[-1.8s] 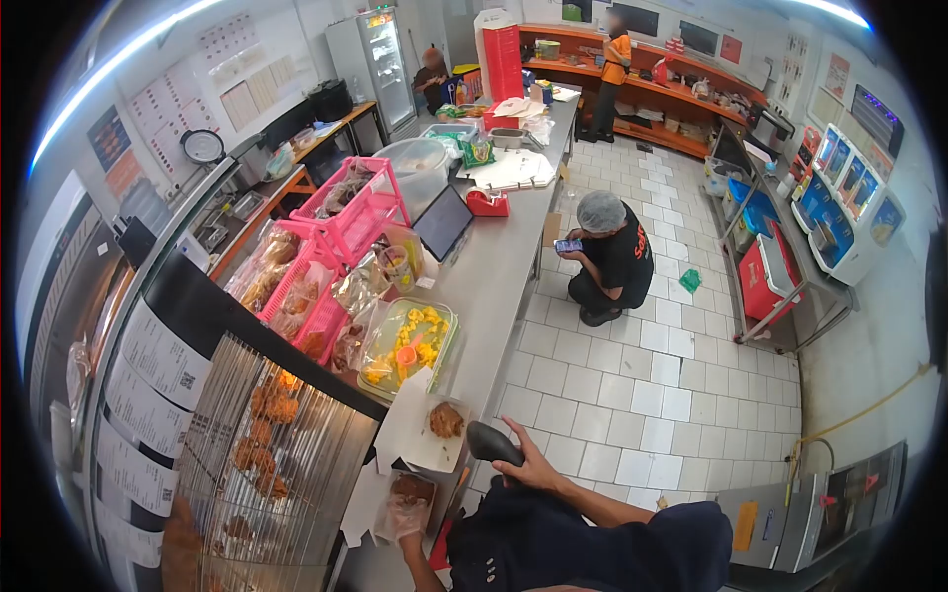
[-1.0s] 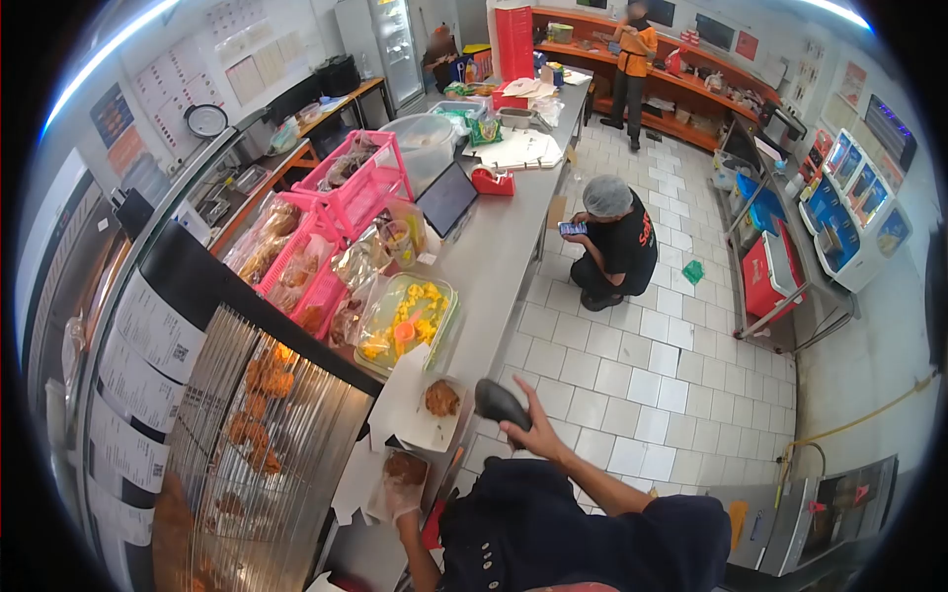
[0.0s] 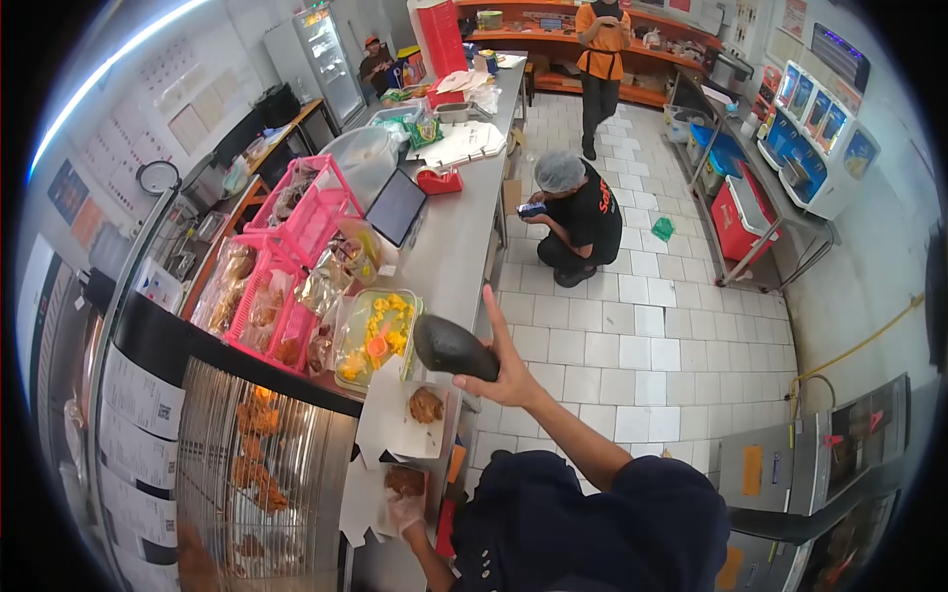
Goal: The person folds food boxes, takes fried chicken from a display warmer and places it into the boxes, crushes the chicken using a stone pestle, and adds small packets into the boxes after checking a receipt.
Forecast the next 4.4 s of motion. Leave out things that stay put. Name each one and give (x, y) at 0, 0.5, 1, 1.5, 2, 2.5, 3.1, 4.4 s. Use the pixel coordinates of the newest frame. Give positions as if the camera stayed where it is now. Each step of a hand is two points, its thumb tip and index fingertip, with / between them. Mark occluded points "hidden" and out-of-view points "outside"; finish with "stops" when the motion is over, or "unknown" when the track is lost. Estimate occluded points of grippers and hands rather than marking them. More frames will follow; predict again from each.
dark stone pestle: (453, 349) (452, 449) (458, 372) (471, 346) (477, 400) (459, 439) (415, 444) (443, 459)
right hand: (460, 382)/(493, 291) (459, 472)/(459, 404) (460, 404)/(475, 325) (472, 381)/(495, 295) (480, 429)/(492, 358) (463, 462)/(468, 403) (423, 468)/(422, 395) (449, 482)/(443, 425)

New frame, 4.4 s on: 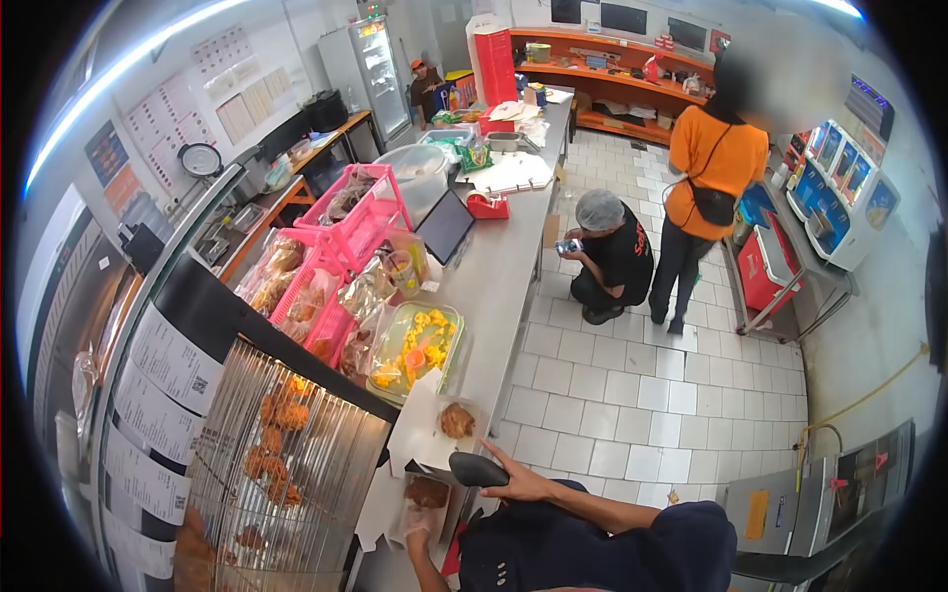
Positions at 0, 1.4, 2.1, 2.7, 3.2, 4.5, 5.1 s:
dark stone pestle: (478, 471) (445, 501) (452, 522) (453, 529) (462, 524) (482, 472) (476, 462)
left hand: (429, 510)/(425, 509) (346, 536)/(351, 517) (339, 560)/(333, 535) (351, 572)/(337, 550) (383, 579)/(336, 555) (449, 495)/(415, 488) (444, 495)/(411, 490)
right hand: (483, 494)/(483, 438) (470, 527)/(444, 506) (479, 542)/(448, 525) (482, 551)/(450, 537) (487, 545)/(461, 530) (495, 496)/(485, 484) (488, 486)/(481, 476)

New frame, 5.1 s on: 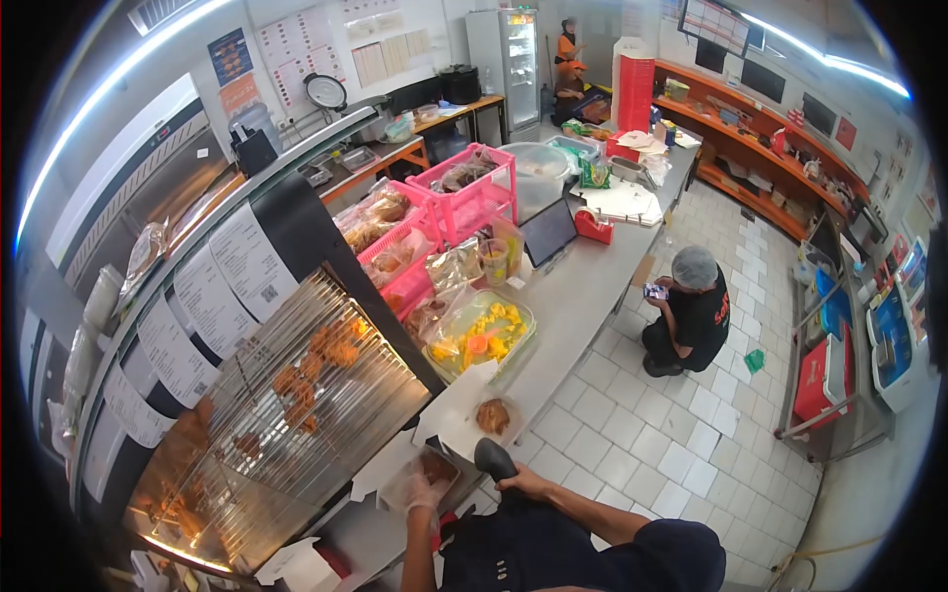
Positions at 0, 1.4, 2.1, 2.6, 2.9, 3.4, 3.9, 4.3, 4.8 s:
dark stone pestle: (495, 460) (486, 471) (486, 478) (485, 477) (487, 477) (487, 477) (488, 477) (512, 457) (492, 405)
left hand: (451, 478)/(422, 462) (439, 480)/(424, 469) (441, 477)/(425, 464) (446, 482)/(420, 465) (445, 480)/(421, 466) (445, 478)/(423, 458) (444, 480)/(416, 461) (435, 478)/(410, 464) (426, 488)/(414, 475)
right hand: (496, 486)/(494, 475) (489, 494)/(481, 477) (495, 500)/(480, 468) (494, 499)/(481, 478) (495, 496)/(484, 479) (498, 501)/(485, 461) (498, 496)/(484, 471) (515, 480)/(508, 466) (490, 412)/(494, 392)

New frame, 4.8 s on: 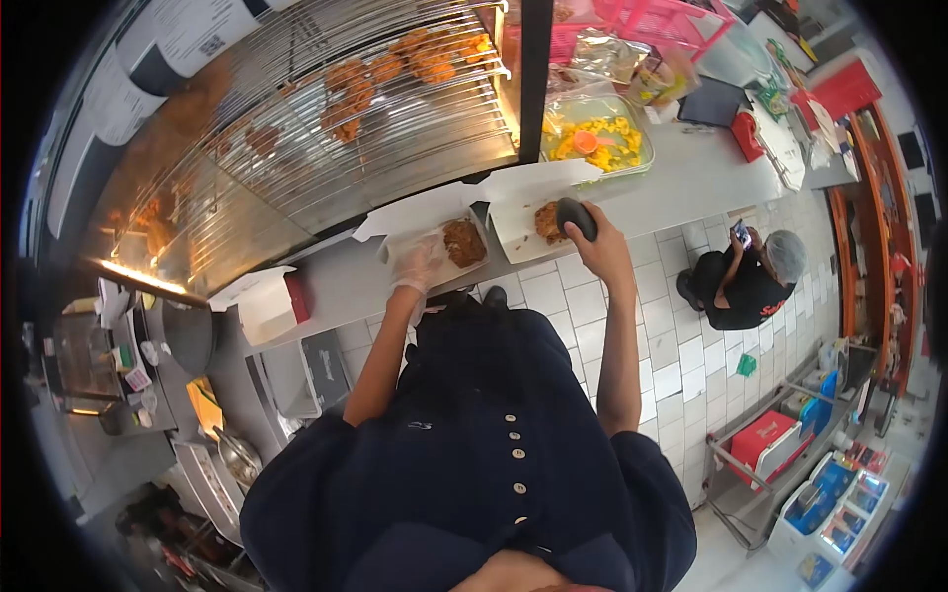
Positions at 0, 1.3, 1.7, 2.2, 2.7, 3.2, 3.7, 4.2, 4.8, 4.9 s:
dark stone pestle: (575, 219) (570, 306) (569, 334) (572, 320) (505, 269) (449, 256) (308, 359) (190, 331) (198, 331) (198, 331)
left hand: (439, 260)/(434, 239) (479, 260)/(469, 229) (450, 237)/(454, 235) (435, 235)/(427, 223) (449, 262)/(447, 251) (300, 328)/(315, 311) (204, 438)/(211, 420) (163, 424)/(162, 413) (215, 364)/(205, 332) (263, 354)/(251, 324)
right hand: (569, 225)/(583, 206) (568, 305)/(576, 289) (576, 333)/(582, 320) (578, 318)/(584, 306) (507, 279)/(511, 253) (438, 259)/(443, 243) (283, 372)/(281, 338) (192, 352)/(174, 329) (267, 387)/(278, 381) (313, 375)/(321, 366)

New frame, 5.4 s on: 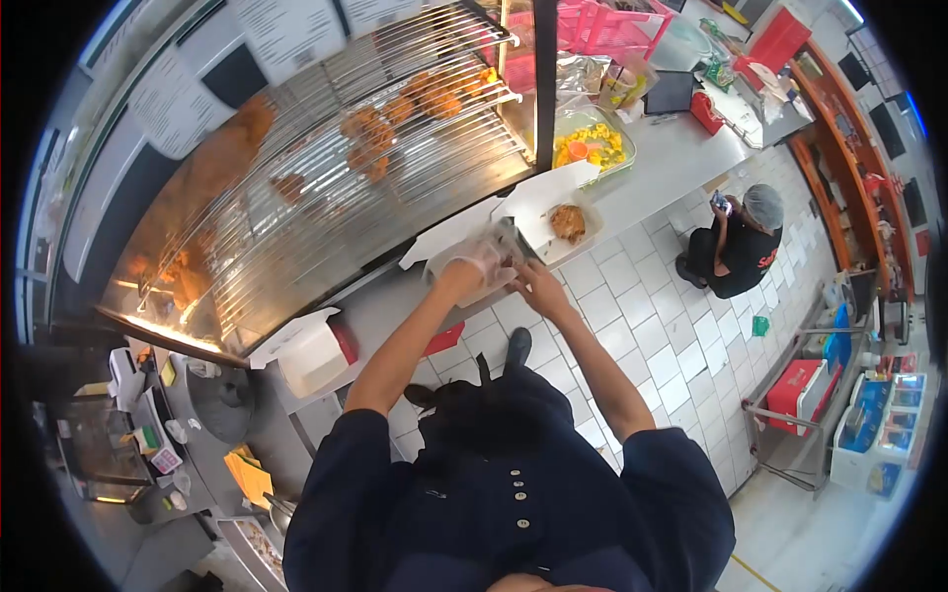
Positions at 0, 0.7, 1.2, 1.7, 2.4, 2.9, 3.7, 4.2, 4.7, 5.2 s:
white and red food box: (471, 258) (480, 259) (471, 261) (471, 261) (471, 261) (471, 261) (488, 256) (494, 252) (493, 259) (514, 249)
white and red food box: (555, 225) (555, 225) (555, 225) (555, 225) (555, 225) (555, 225) (555, 225) (555, 225) (555, 225) (579, 214)
paper receipt: (175, 104) (175, 104) (175, 104) (175, 104) (175, 104) (175, 104) (581, 165) (635, 168) stops
sliding glass warmer door: (244, 244) (244, 244) (244, 244) (310, 218) (419, 154) (427, 134) (412, 151) stops
left hand: (505, 278)/(503, 259) (494, 260)/(477, 251) (377, 344)/(362, 328) (201, 383)/(189, 383) (408, 217)/(364, 184) (491, 197)/(465, 151) (464, 286)/(449, 273) (447, 257)/(447, 263) (454, 270)/(447, 281) (474, 257)/(472, 265)
right hand: (516, 285)/(514, 268) (515, 281)/(521, 263) (374, 344)/(365, 299) (310, 270)/(318, 242) (430, 145)/(444, 139) (174, 127)/(195, 76) (606, 199)/(596, 190) (667, 162)/(665, 161) (662, 177)/(659, 171) (611, 203)/(609, 205)

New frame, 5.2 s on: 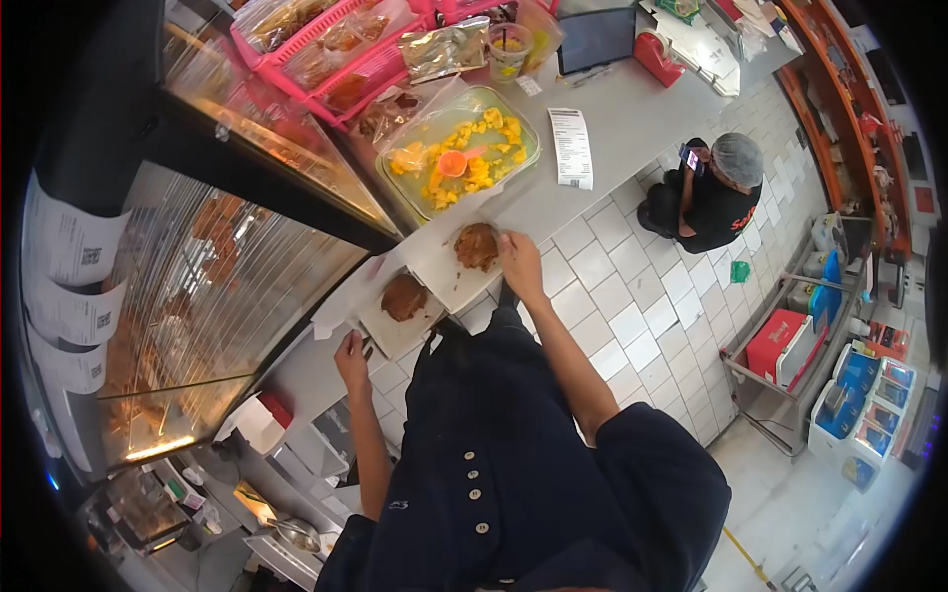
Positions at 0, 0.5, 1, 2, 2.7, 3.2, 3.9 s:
white and red food box: (396, 306) (441, 281) (515, 207) stops
white and red food box: (462, 256) (521, 232) (589, 145) stops
fried chicken piece: (403, 297) (452, 274) (511, 214) (524, 203) (524, 203) (524, 203) hidden
small clear plastic packets: hidden hidden hidden outside (689, 118) (582, 186) hidden
left hand: (353, 331)/(359, 329) (409, 301)/(400, 296) (471, 227)/(465, 229) (506, 338)/(509, 340) (488, 362)/(490, 361) (497, 403)/(500, 402) (672, 345)/(660, 348)
right hand: (500, 239)/(502, 235) (557, 198)/(562, 217) (630, 121)/(630, 126) outside (676, 86)/(676, 85) (587, 157)/(578, 156) (752, 363)/(749, 359)

